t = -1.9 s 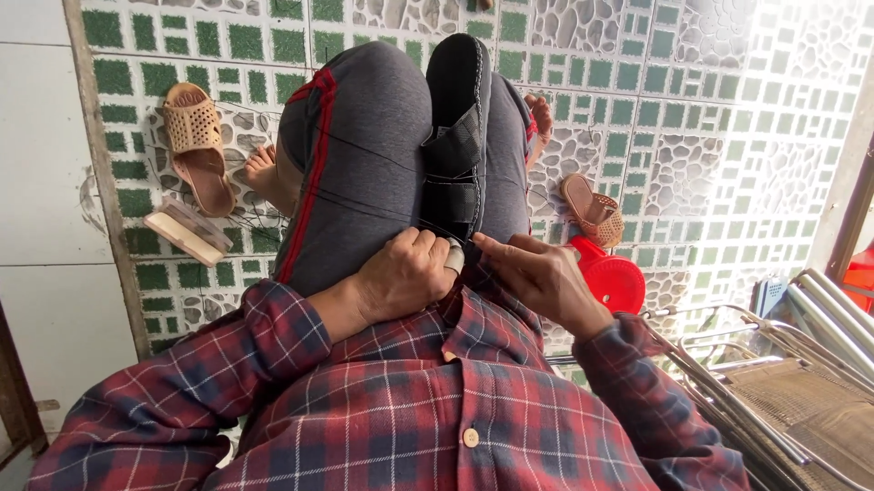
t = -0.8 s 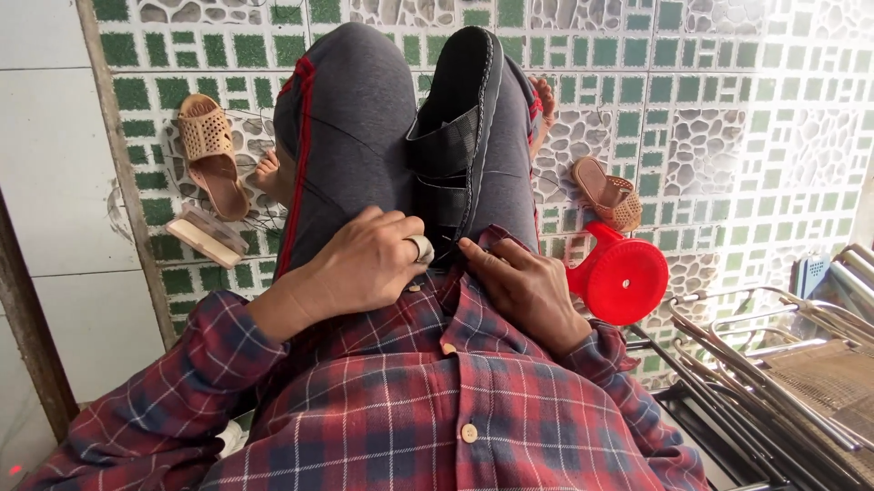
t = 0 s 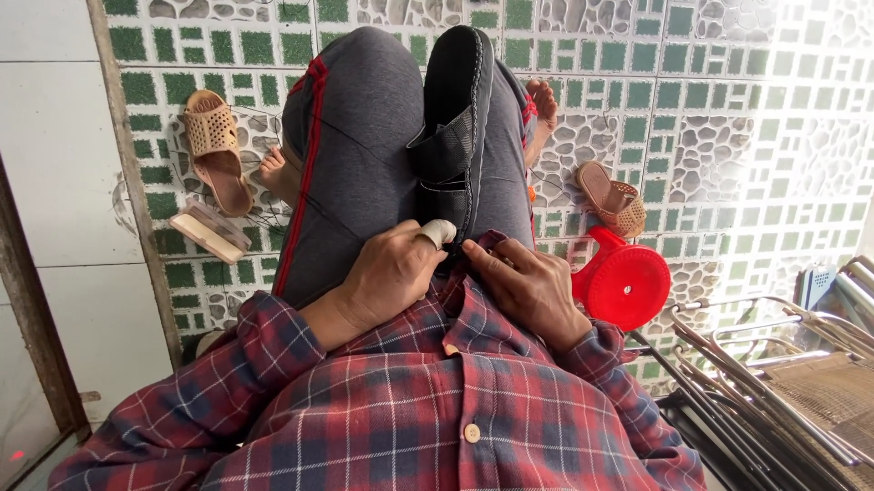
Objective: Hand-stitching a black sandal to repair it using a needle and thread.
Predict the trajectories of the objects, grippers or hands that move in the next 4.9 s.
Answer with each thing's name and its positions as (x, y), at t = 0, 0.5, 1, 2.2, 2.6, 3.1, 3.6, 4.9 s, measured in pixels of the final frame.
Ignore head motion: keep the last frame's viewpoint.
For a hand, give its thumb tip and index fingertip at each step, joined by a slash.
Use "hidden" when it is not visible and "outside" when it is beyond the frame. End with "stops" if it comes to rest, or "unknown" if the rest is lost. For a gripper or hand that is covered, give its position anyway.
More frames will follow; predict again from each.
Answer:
black sandal with white stitching: (452, 139) (446, 136) (457, 141) (459, 142) (463, 141) (459, 149) (455, 104) (455, 142)
wooden-handled stitching awl: (468, 250) (498, 258) (525, 266) (742, 181) (639, 215) (515, 255) (511, 255) hidden
black thread: (348, 221) (353, 222) (363, 218) (369, 206) (374, 206) (398, 200) (379, 167) (371, 196)
left hand: (442, 255)/(444, 240) (451, 247)/(450, 236) (443, 268)/(438, 260) (441, 243)/(440, 241) (428, 246)/(422, 253) (441, 255)/(444, 253) (533, 141)/(522, 155) (425, 256)/(399, 251)
right hand: (487, 266)/(463, 244) (544, 292)/(518, 265) (488, 274)/(493, 263) (741, 196)/(738, 172) (590, 236)/(583, 213) (477, 272)/(478, 265) (477, 271)/(479, 266) (495, 275)/(482, 236)

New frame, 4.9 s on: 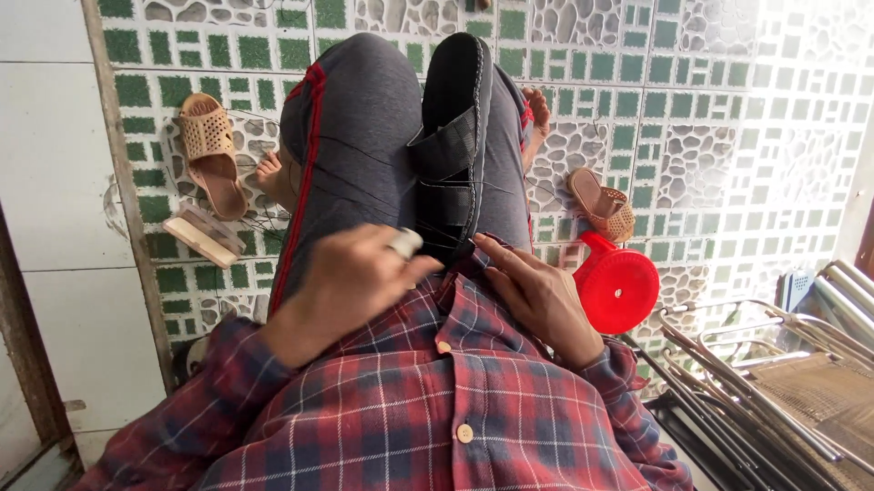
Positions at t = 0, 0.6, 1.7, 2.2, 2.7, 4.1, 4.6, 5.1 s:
wooden-handled stitching awl: hidden hidden hidden hidden hidden (507, 284) (525, 263) (475, 264)
black thread: (369, 198) (369, 199) (420, 238) (427, 239) (356, 211) (358, 217) (357, 218) (349, 214)
left hand: (422, 256)/(396, 251) (442, 261)/(434, 262) (397, 228)/(391, 232) (357, 204)/(372, 203) (437, 284)/(421, 287) (443, 250)/(440, 250) (448, 263)/(443, 260) (440, 245)/(435, 254)
right hand: (491, 275)/(478, 236) (496, 273)/(475, 237) (481, 262)/(461, 240) (480, 267)/(466, 240) (480, 259)/(461, 241) (514, 297)/(511, 265) (488, 271)/(494, 263) (480, 278)/(473, 254)

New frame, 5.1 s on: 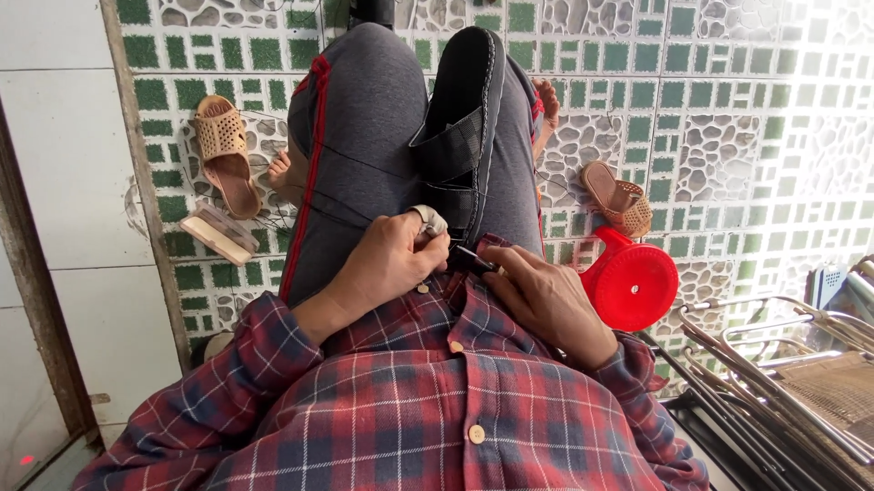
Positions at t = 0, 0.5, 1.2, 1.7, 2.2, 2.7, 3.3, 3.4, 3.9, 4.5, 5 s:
black sandal with white stitching: (457, 140) (457, 145) (457, 149) (464, 88) (460, 194) (458, 147) (466, 138) (464, 138) (463, 137) (462, 131) (470, 145)
wooden-handled stitching awl: (482, 263) (804, 207) (506, 252) (521, 258) (514, 254) (578, 248) hidden hidden hidden hidden hidden
black thread: (355, 211) (358, 205) (362, 220) (496, 202) (471, 201) (428, 221) (370, 213) (368, 209) (365, 211) (363, 212) (356, 191)
left hand: (447, 244)/(442, 252) (426, 232)/(422, 225) (444, 271)/(442, 273) (538, 136)/(541, 137) (493, 68)/(496, 93) (358, 186)/(370, 170) (447, 263)/(416, 256) (462, 272)/(435, 258) (447, 255)/(443, 256) (439, 253)/(441, 250) (428, 239)/(426, 246)
right hand: (488, 278)/(480, 253) (806, 221)/(803, 203) (480, 253)/(490, 246) (486, 271)/(486, 268) (485, 270)/(482, 271) (563, 257)/(547, 226) (501, 266)/(487, 231) (502, 265)/(488, 232) (510, 259)/(485, 227) (490, 248)/(467, 225) (495, 265)/(477, 241)

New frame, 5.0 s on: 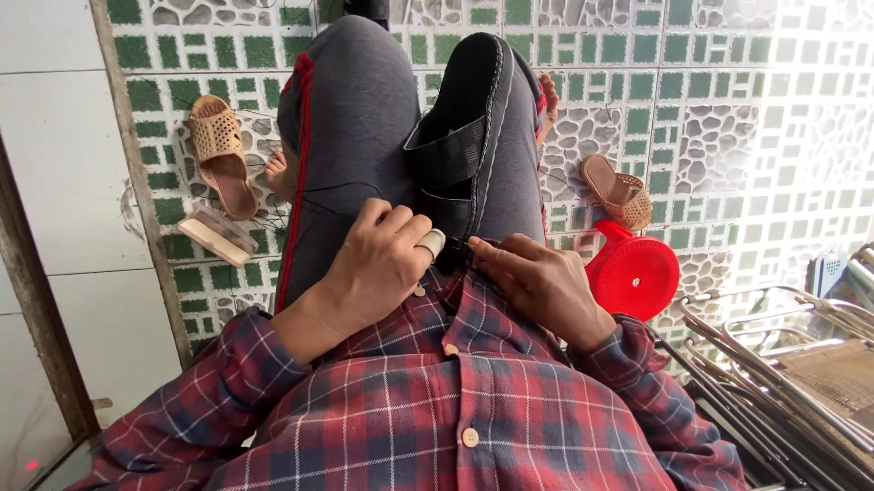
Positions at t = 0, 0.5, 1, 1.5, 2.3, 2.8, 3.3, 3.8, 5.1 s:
black sandal with white stitching: (459, 146) (453, 143) (443, 146) (442, 148) (451, 153) (438, 138) (426, 154) (386, 145) (431, 155)
wooden-handled stitching awl: hidden hidden (456, 241) (460, 244) (528, 262) (497, 244) (501, 261) (474, 266) (507, 277)
black thread: (344, 195) (343, 210) (336, 228) (332, 229) (354, 225) hidden hidden hidden hidden
left hand: (420, 242)/(418, 249) (433, 288)/(434, 290) (433, 242)/(421, 249) (436, 245)/(436, 241) (463, 270)/(456, 252) (427, 266)/(424, 244) (421, 255)/(410, 252) (391, 236)/(381, 233) (431, 257)/(436, 240)
right hand: (489, 266)/(470, 242) (485, 260)/(465, 240) (490, 250)/(455, 239) (493, 266)/(463, 237) (496, 273)/(500, 251) (471, 257)/(476, 250) (476, 276)/(477, 270) (453, 284)/(455, 278) (479, 283)/(481, 279)

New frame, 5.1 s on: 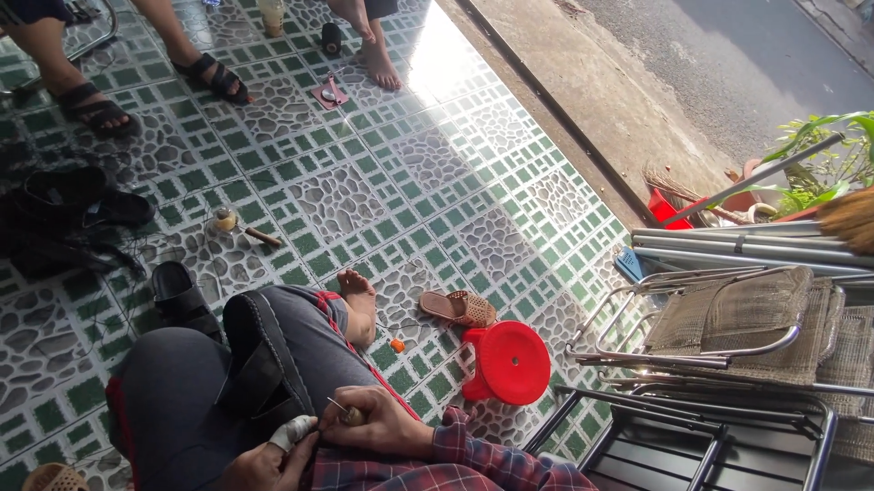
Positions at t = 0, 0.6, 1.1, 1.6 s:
black sandal with white stitching: (265, 366) (268, 366) (234, 359) (231, 365)
wooden-handled stitching awl: (350, 415) (341, 446) (305, 431) hidden
left hand: (310, 447)/(308, 428) (308, 441)/(307, 459) (264, 423)/(270, 447) (238, 433)/(234, 426)
right hand: (330, 435)/(330, 430) (327, 465)/(316, 453) (318, 441)/(305, 428) (411, 308)/(406, 300)

